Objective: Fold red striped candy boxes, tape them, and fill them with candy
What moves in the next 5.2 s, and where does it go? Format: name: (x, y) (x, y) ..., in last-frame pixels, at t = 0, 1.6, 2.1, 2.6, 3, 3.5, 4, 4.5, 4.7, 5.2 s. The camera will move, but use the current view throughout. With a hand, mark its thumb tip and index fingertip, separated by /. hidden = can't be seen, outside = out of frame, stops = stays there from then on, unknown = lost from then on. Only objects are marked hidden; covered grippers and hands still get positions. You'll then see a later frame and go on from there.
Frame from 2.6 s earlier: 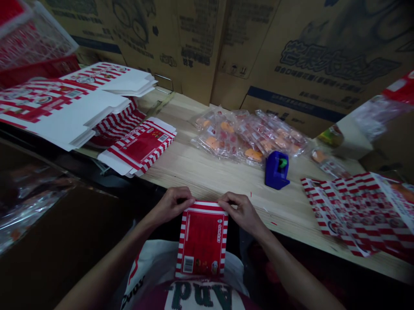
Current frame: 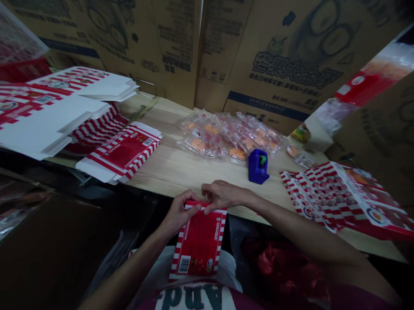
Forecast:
red striped candy box: (199, 241) hidden hidden (379, 182) stops
red striped candy box: (124, 152) (125, 150) (124, 150) (156, 146) (194, 182) (196, 199) (192, 211) (192, 219) (191, 221) (190, 226)
left hand: (203, 205)/(198, 206) (142, 159)/(127, 141) (141, 158)/(125, 138) (159, 168)/(138, 129) (189, 199)/(174, 169) (187, 193)/(186, 190) (184, 194)/(185, 184) (183, 190)/(184, 186) (183, 184)/(181, 184) (185, 193)/(183, 195)

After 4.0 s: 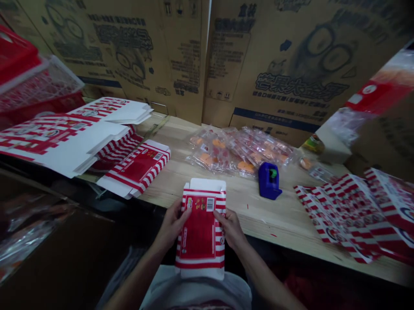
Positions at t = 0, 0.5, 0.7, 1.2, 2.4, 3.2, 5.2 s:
red striped candy box: (201, 229) (201, 238) (201, 241) (199, 245) (232, 240) (218, 187) (199, 181)
left hand: (193, 210)/(194, 199) (192, 206)/(193, 202) (192, 200)/(190, 199) (194, 209)/(192, 210) (209, 207)/(208, 202) (203, 177)/(200, 177) (177, 192)/(169, 186)
right hand: (215, 210)/(212, 210) (221, 205)/(218, 206) (219, 205)/(219, 202) (218, 211)/(216, 213) (254, 203)/(254, 196) (279, 190)/(275, 191) unknown

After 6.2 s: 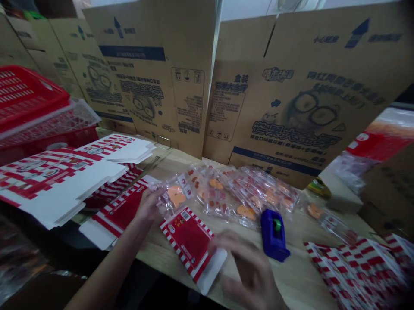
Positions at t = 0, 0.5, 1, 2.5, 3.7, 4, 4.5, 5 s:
red striped candy box: (191, 244) (191, 244) (191, 242) (192, 248) (207, 300) (204, 309) outside (195, 306)
clear candy packet: (178, 194) (204, 251) (254, 294) (236, 266) hidden hidden hidden hidden
left hand: (170, 189)/(166, 187) (195, 223)/(200, 214) (185, 269)/(211, 236) (199, 283)/(210, 237) (199, 272)/(199, 243) (200, 263)/(194, 265) (193, 259)/(195, 254) (192, 251)/(190, 256)

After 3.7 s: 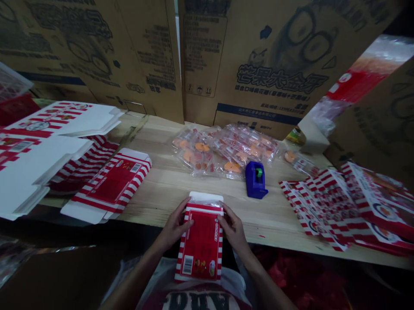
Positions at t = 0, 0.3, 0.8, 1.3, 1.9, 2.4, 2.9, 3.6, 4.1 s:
red striped candy box: (201, 239) (199, 245) (193, 248) (190, 246) (194, 248) (206, 247) (207, 247) (200, 251) (204, 258)
left hand: (194, 221)/(192, 200) (193, 215)/(189, 217) (187, 213)/(189, 209) (184, 208)/(184, 211) (187, 212)/(189, 215) (193, 212)/(196, 210) (196, 212)/(195, 210) (199, 212)/(200, 212) (206, 214)/(207, 217)
right hand: (219, 215)/(219, 204) (217, 215)/(217, 220) (212, 210)/(208, 212) (205, 207)/(208, 210) (212, 213)/(210, 213) (263, 186)/(262, 188) (265, 196)/(261, 196) (263, 202)/(262, 206) (213, 218)/(218, 216)

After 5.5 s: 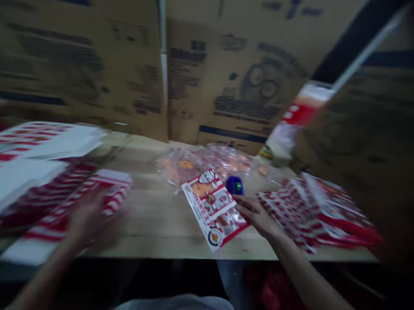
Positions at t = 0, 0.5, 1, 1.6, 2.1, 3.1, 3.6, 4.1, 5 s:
red striped candy box: (215, 208) (351, 201) (326, 200) stops
red striped candy box: hidden hidden hidden (182, 220) (186, 241) (190, 261) (191, 263) (189, 265) (188, 272)
right hand: (237, 207)/(231, 200) (391, 211)/(381, 207) (291, 199)/(291, 192) (194, 215)/(193, 211) (199, 227)/(194, 220) (204, 219)/(204, 217) (199, 220)/(204, 222) (201, 218)/(198, 225) (204, 232)/(203, 231)

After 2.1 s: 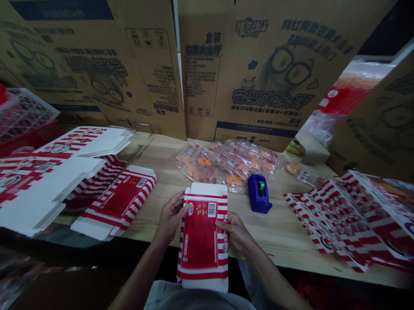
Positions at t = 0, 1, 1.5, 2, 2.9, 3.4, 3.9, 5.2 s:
red striped candy box: (204, 235) (206, 254) (207, 256) (205, 257) (206, 262) (208, 261) (197, 242) (179, 257)
left hand: (190, 206)/(187, 193) (195, 215)/(195, 212) (199, 212)/(191, 222) (195, 217)/(194, 223) (198, 223)/(196, 228) (199, 223)/(201, 220) (194, 204)/(192, 200) (196, 220)/(198, 220)
right hand: (216, 223)/(212, 216) (221, 216)/(221, 214) (216, 216)/(221, 219) (218, 215)/(216, 221) (222, 228)/(221, 228) (269, 199)/(269, 200) (269, 210)/(267, 212) (204, 230)/(195, 233)

